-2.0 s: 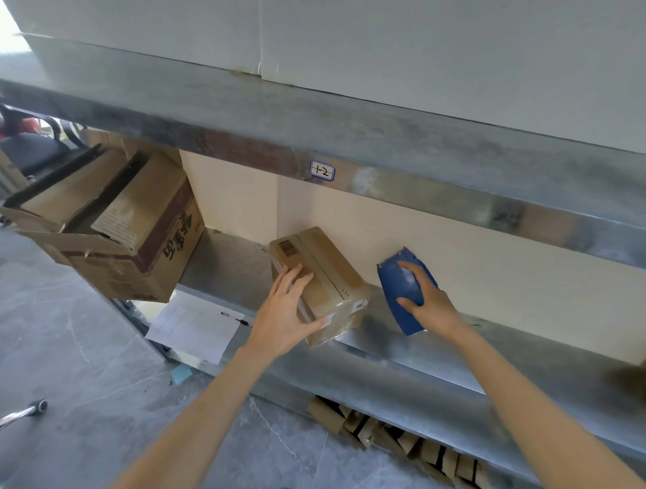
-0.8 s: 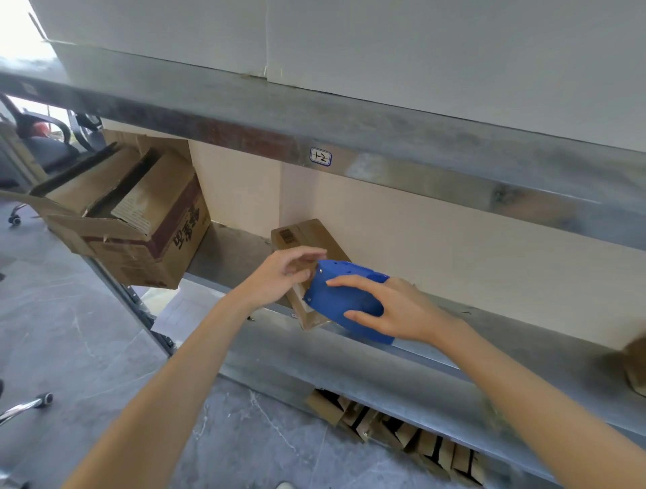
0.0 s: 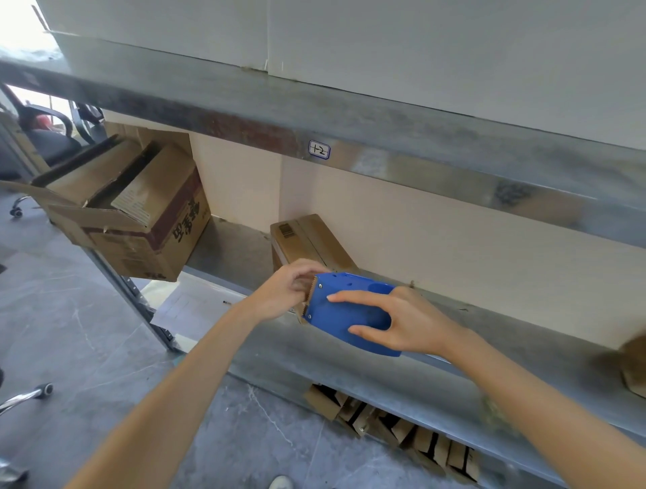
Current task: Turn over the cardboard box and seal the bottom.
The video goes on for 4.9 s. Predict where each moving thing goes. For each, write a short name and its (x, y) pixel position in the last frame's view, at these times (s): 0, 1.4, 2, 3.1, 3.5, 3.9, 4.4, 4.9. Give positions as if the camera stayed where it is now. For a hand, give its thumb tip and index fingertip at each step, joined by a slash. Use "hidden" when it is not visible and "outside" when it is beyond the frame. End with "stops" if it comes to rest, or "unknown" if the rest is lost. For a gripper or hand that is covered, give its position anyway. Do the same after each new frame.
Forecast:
blue tape dispenser: (353, 313) (357, 313) (383, 302) (402, 305) (402, 304) stops
left hand: (308, 291)/(330, 275) (314, 296)/(321, 289) (273, 287)/(272, 281) (299, 295)/(301, 276) (302, 294)/(301, 282) (293, 281)/(296, 274) (295, 286)/(296, 273) (300, 275)/(297, 272)
right hand: (352, 321)/(330, 291) (354, 325)/(334, 293) (379, 313)/(357, 284) (395, 313)/(378, 286) (392, 313)/(376, 285) (392, 311)/(376, 284) stops

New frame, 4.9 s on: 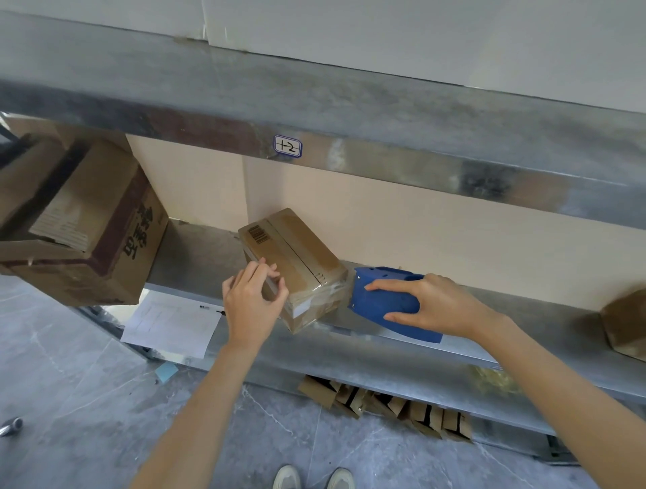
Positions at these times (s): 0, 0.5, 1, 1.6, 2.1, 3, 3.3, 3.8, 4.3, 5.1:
small taped cardboard box: (293, 267) (295, 264) (273, 267) stops
blue tape dispenser: (396, 302) (399, 301) (358, 304) (372, 295) (374, 291) (384, 308) (390, 296) (366, 286) (351, 281) (357, 275)
left hand: (281, 283)/(276, 280) (319, 313)/(288, 271) (266, 309)/(255, 266) stops
right hand: (385, 311)/(365, 283) (388, 309)/(368, 280) (351, 321)/(326, 290) (371, 309)/(344, 286) (374, 304)/(348, 283) (384, 320)/(357, 297) (382, 309)/(355, 287) (353, 291)/(332, 265) (329, 289)/(314, 262) (350, 282)/(350, 245)

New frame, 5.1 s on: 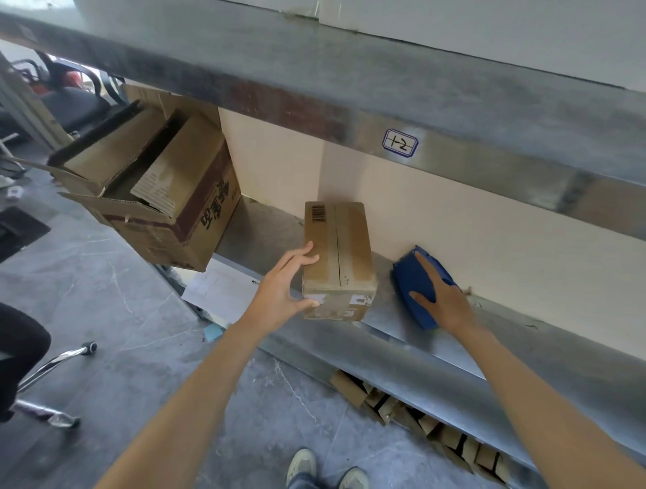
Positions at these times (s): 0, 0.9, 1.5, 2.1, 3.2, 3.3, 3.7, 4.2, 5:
blue tape dispenser: (423, 287) (436, 286) stops
left hand: (321, 301)/(317, 257) (325, 299)/(319, 256) (322, 282)/(318, 262) (304, 278)/(316, 257) (308, 279)/(315, 258) (315, 279)/(316, 258) (326, 295)/(317, 254) (336, 290)/(319, 255) (317, 296)/(318, 256)
right hand: (412, 292)/(421, 253) (351, 300)/(352, 256) (347, 280)/(357, 265) (375, 276)/(358, 260) (360, 272)/(358, 263) (351, 278)/(356, 262) (354, 297)/(356, 262) (341, 290)/(359, 265) (363, 300)/(356, 263)

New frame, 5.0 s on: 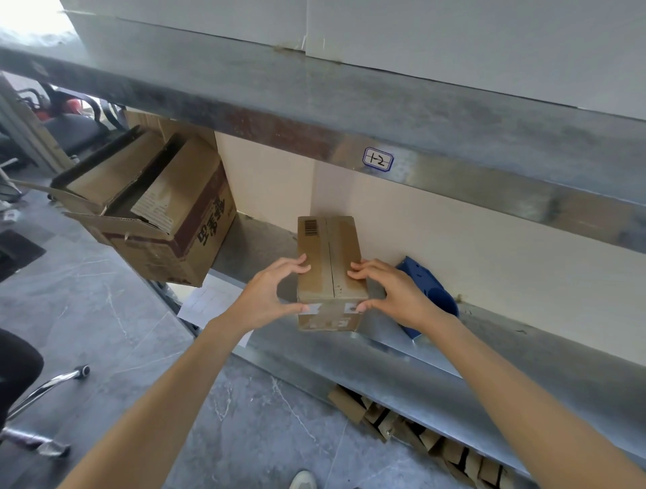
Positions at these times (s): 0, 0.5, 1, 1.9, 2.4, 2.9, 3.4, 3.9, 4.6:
small taped cardboard box: (331, 272) (329, 275) (332, 274) (322, 268) (319, 278) (327, 273) (331, 271) stops
left hand: (311, 306)/(311, 267) (340, 315)/(324, 286) (329, 313)/(321, 281) (325, 310)/(268, 260) (287, 301)/(270, 253) (281, 270)/(277, 248) (334, 292)/(304, 258) (334, 287)/(299, 250) (320, 281)/(301, 254)
right hand: (356, 309)/(348, 273) (374, 296)/(360, 266) (371, 299)/(357, 276) (315, 319)/(307, 286) (355, 295)/(346, 257) (359, 311)/(349, 272) (361, 305)/(354, 269) (357, 299)/(353, 270) (407, 303)/(412, 277)

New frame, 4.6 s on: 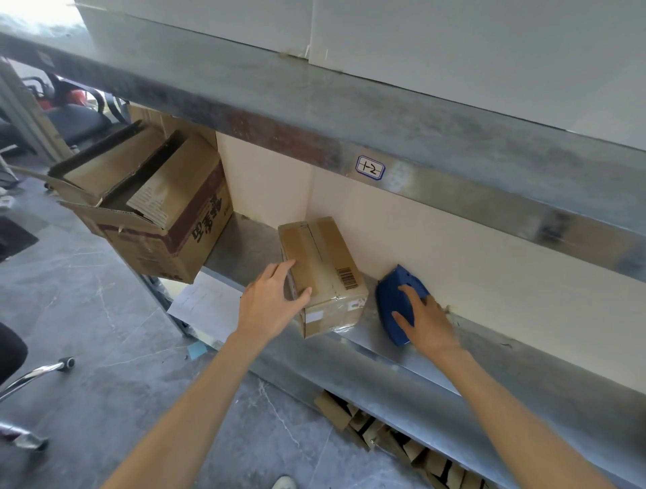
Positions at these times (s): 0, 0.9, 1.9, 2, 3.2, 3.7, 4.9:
blue tape dispenser: (404, 303) (416, 299) (352, 322) (349, 324) (417, 333) (413, 329) (412, 321)
left hand: (310, 284)/(293, 256) (311, 285)/(292, 257) (304, 286)/(326, 271) (302, 291)/(325, 278) (293, 305)/(299, 288) (298, 310)/(302, 292) (304, 314)/(304, 288)
right hand: (396, 311)/(402, 285) (407, 314)/(399, 271) (350, 330)/(330, 291) (347, 331)/(323, 293) (407, 339)/(387, 300) (403, 337)/(385, 298) (403, 330)/(383, 291)

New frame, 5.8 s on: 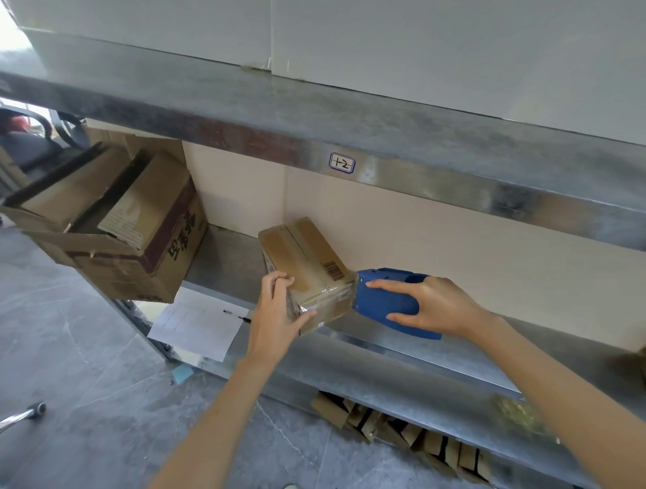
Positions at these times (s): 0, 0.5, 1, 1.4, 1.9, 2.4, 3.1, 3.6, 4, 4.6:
blue tape dispenser: (397, 301) (374, 306) (388, 304) (412, 302) (382, 297) (381, 297) (380, 296) (392, 291) stops
left hand: (319, 311)/(294, 284) (294, 313)/(286, 276) (297, 312)/(286, 276) (295, 312)/(285, 276) (297, 312)/(286, 277) (296, 313)/(285, 276) (296, 313)/(285, 275) (298, 316)/(287, 276) (294, 307)/(286, 275) (302, 302)/(287, 275)
right hand: (388, 310)/(368, 276) (365, 318)/(344, 287) (384, 319)/(362, 289) (405, 313)/(383, 282) (364, 305)/(345, 275) (374, 300)/(370, 269) (372, 300)/(386, 263) (320, 314)/(315, 272) (319, 305)/(316, 280) (309, 301)/(317, 281)

